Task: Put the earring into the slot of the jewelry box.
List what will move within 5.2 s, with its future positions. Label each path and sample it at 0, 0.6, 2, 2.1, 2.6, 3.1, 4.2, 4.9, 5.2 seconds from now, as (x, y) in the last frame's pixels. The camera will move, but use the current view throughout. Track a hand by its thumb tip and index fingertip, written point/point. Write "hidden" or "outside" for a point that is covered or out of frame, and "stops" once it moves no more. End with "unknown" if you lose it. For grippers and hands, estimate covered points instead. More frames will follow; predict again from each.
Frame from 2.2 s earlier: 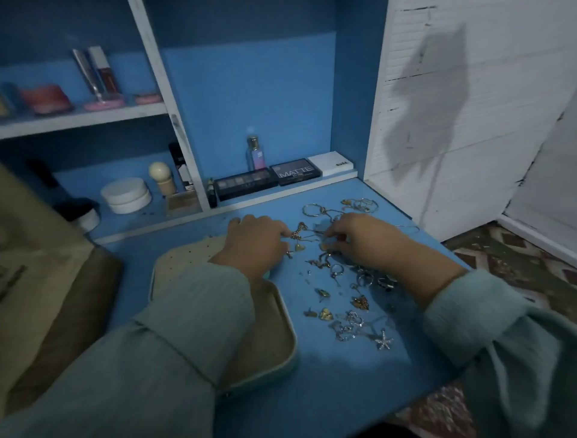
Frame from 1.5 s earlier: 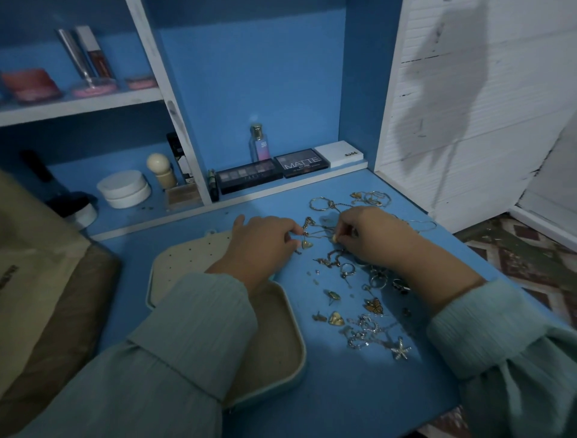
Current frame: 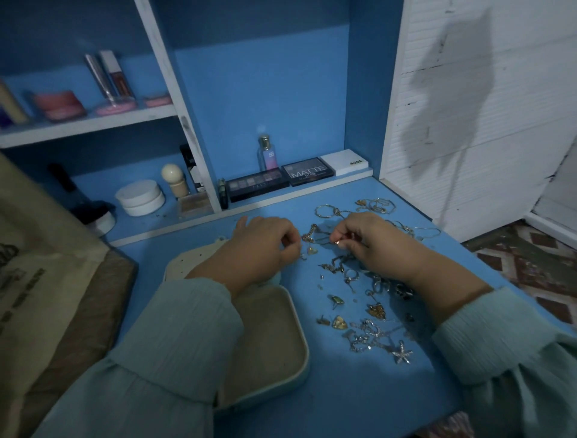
perforated earring panel of the jewelry box: (198, 260) (198, 260) (168, 275) (165, 276) (161, 277) (161, 278) (147, 288) (132, 310) (128, 321)
round gold stud earring: (338, 243) (259, 250) (168, 247) (165, 249) (161, 250) (153, 253) (155, 267) (149, 286) (145, 303)
left hand: (301, 240)/(299, 244) (182, 254)/(186, 263) (126, 236)/(135, 236) (124, 235)/(134, 234) (123, 234)/(133, 233) (124, 234)/(141, 230) (138, 241)/(142, 242) (158, 265)/(144, 284) (156, 273)/(143, 293)
right hand: (339, 241)/(330, 239) (261, 246)/(258, 250) (166, 246)/(166, 239) (162, 248)/(163, 240) (157, 244)/(162, 242) (151, 248)/(155, 248) (153, 256)/(159, 237) (149, 278)/(156, 260) (151, 293)/(154, 269)

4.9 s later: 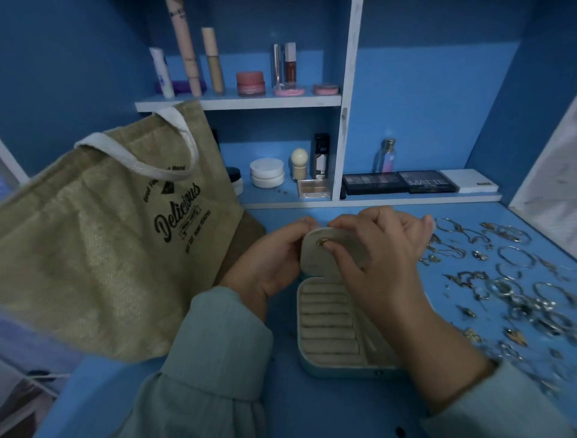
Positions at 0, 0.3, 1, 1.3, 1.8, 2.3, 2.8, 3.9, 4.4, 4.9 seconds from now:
perforated earring panel of the jewelry box: (335, 255) (339, 261) (339, 265) (341, 265) (340, 263) (340, 255) (346, 248) (329, 258) (339, 249) (354, 238)
round gold stud earring: (322, 242) (324, 254) (322, 265) (322, 264) (322, 263) (324, 254) (318, 256) (318, 262) (319, 253) (315, 222)
left hand: (324, 227)/(318, 239) (326, 233)/(321, 246) (321, 250)/(319, 256) (321, 256)/(315, 258) (322, 256)/(323, 260) (302, 257)/(322, 253) (303, 262)/(315, 252) (320, 266)/(321, 254) (321, 259)/(321, 248) (314, 221)/(313, 212)
right hand: (328, 235)/(328, 223) (330, 248)/(337, 229) (329, 259)/(339, 253) (328, 258)/(338, 251) (330, 257)/(340, 250) (330, 251)/(338, 240) (329, 252)/(323, 251) (332, 258)/(327, 249) (345, 244)/(338, 237) (382, 218)/(386, 190)

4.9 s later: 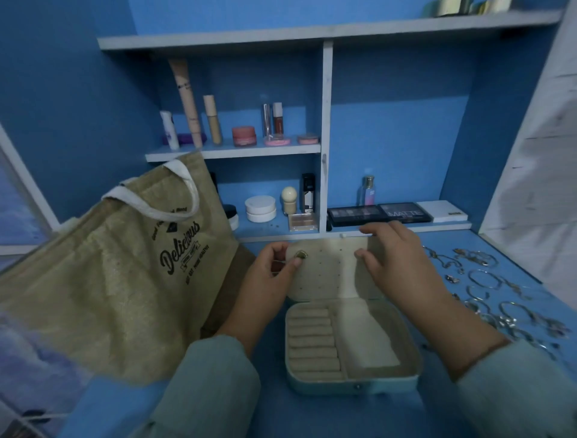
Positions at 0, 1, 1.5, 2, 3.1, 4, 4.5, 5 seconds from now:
perforated earring panel of the jewelry box: (334, 268) (334, 278) (333, 280) (333, 280) (333, 280) (333, 280) (333, 280) (324, 280)
round gold stud earring: (439, 332) (439, 332) (439, 332) (439, 332) (436, 315) (413, 283) (313, 259) (300, 260)
left hand: (300, 254)/(297, 246) (314, 275)/(301, 267) (450, 327)/(444, 312) (417, 313)/(440, 307) (436, 313)/(437, 312) (413, 282)/(416, 272) (316, 259)/(318, 247) (303, 259)/(301, 246)
right hand: (358, 250)/(360, 226) (376, 268)/(369, 262) (488, 319)/(480, 318) (518, 372)/(499, 358) (485, 336)/(473, 327) (446, 287)/(442, 287) (354, 260)/(353, 263) (327, 251)/(324, 256)

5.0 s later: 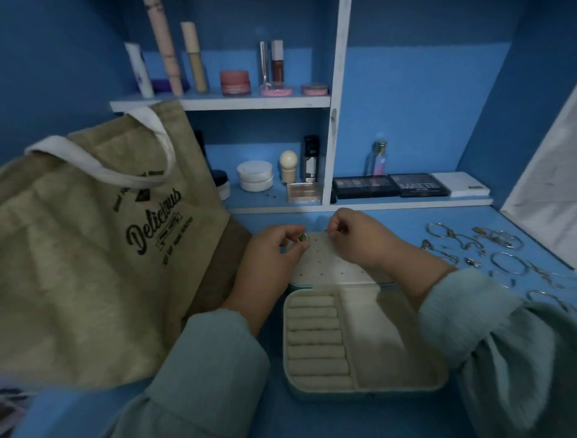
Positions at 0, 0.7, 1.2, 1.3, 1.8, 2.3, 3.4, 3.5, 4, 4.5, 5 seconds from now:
perforated earring panel of the jewelry box: (329, 262) (350, 254) (357, 265) (357, 265) (354, 260) (356, 271) (356, 309) (356, 310) (357, 312) (355, 309) (354, 306)
round gold stud earring: (302, 238) (322, 241) (331, 240) (330, 240) (327, 236) (328, 255) hidden hidden hidden hidden hidden
left hand: (305, 237)/(303, 222) (321, 244)/(326, 239) (332, 239)/(331, 230) (330, 237)/(329, 230) (329, 236)/(312, 219) (332, 252)/(326, 238) (332, 304)/(322, 295) (333, 304)/(323, 297) (332, 304)/(322, 298) (333, 303)/(320, 296) (329, 299)/(319, 295)
right hand: (333, 227)/(329, 233) (335, 207)/(339, 216) (342, 220)/(346, 227) (342, 221)/(348, 232) (343, 223)/(350, 231) (347, 210)/(349, 216) (335, 292)/(336, 292) (335, 289)/(337, 289) (338, 295)/(340, 295) (330, 296)/(331, 300) (327, 296)/(331, 304)

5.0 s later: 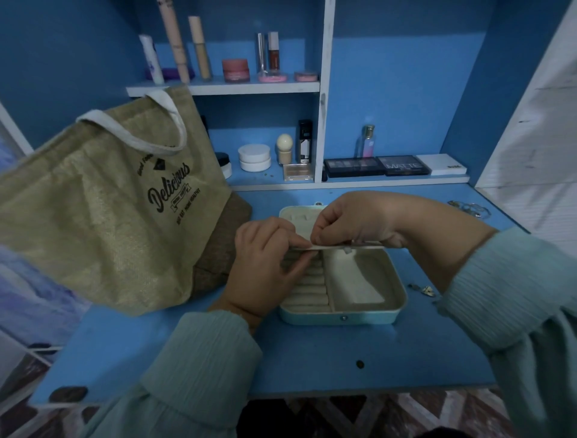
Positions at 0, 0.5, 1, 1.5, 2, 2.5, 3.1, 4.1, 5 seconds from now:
perforated earring panel of the jewelry box: (332, 247) (334, 246) (336, 222) (343, 213) (348, 207) (334, 218) (327, 221) stops
round gold stud earring: hidden hidden (310, 217) (311, 203) hidden hidden hidden (308, 211) (308, 211)
small silver stud earring: hidden hidden hidden hidden hidden hidden hidden (394, 235) (434, 226)
left hand: (313, 244)/(304, 239) (313, 242)/(304, 236) (308, 214)/(302, 202) (310, 199)/(307, 173) (321, 194)/(327, 171) (319, 202)/(315, 210) (359, 219)/(355, 207) (396, 220)/(398, 230) (434, 224)/(438, 218)
right hand: (311, 243)/(314, 248) (313, 238)/(313, 244) (332, 191)/(330, 203) (381, 183)/(378, 198) (387, 198)/(381, 200) (371, 218)/(369, 224) (429, 217)/(419, 221) (418, 249)/(402, 239) (431, 227)/(438, 220)

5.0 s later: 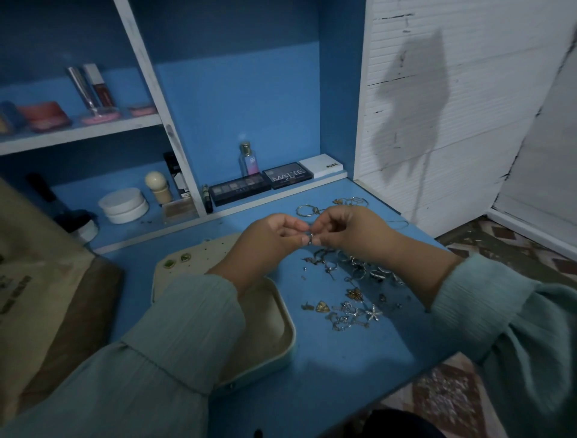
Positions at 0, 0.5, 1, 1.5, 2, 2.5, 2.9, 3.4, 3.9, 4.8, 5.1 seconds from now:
perforated earring panel of the jewelry box: (194, 263) (194, 263) (194, 263) (194, 263) (194, 263) (194, 263) (194, 263) (194, 263) (207, 262) (169, 262) (168, 264)
small silver stud earring: (309, 239) (336, 248) (379, 258) (422, 273) (435, 264) (424, 260) (338, 247) (247, 249) (240, 236) (190, 238) (189, 240)
left hand: (311, 237)/(311, 230) (317, 251)/(317, 240) (324, 260)/(329, 258) (378, 282)/(384, 275) (406, 294)/(403, 293) (393, 275)/(390, 277) (309, 242)/(309, 245) (202, 239)/(205, 243) (196, 228)/(199, 230) (161, 215)/(161, 215) (159, 217)/(162, 218)
right hand: (309, 241)/(310, 234) (336, 249)/(342, 247) (381, 261)/(376, 255) (424, 272)/(421, 270) (434, 265)/(435, 262) (421, 258)/(424, 257) (335, 247)/(338, 246) (250, 246)/(247, 249) (241, 238)/(237, 240) (195, 240)/(187, 237) (194, 243)/(187, 240)

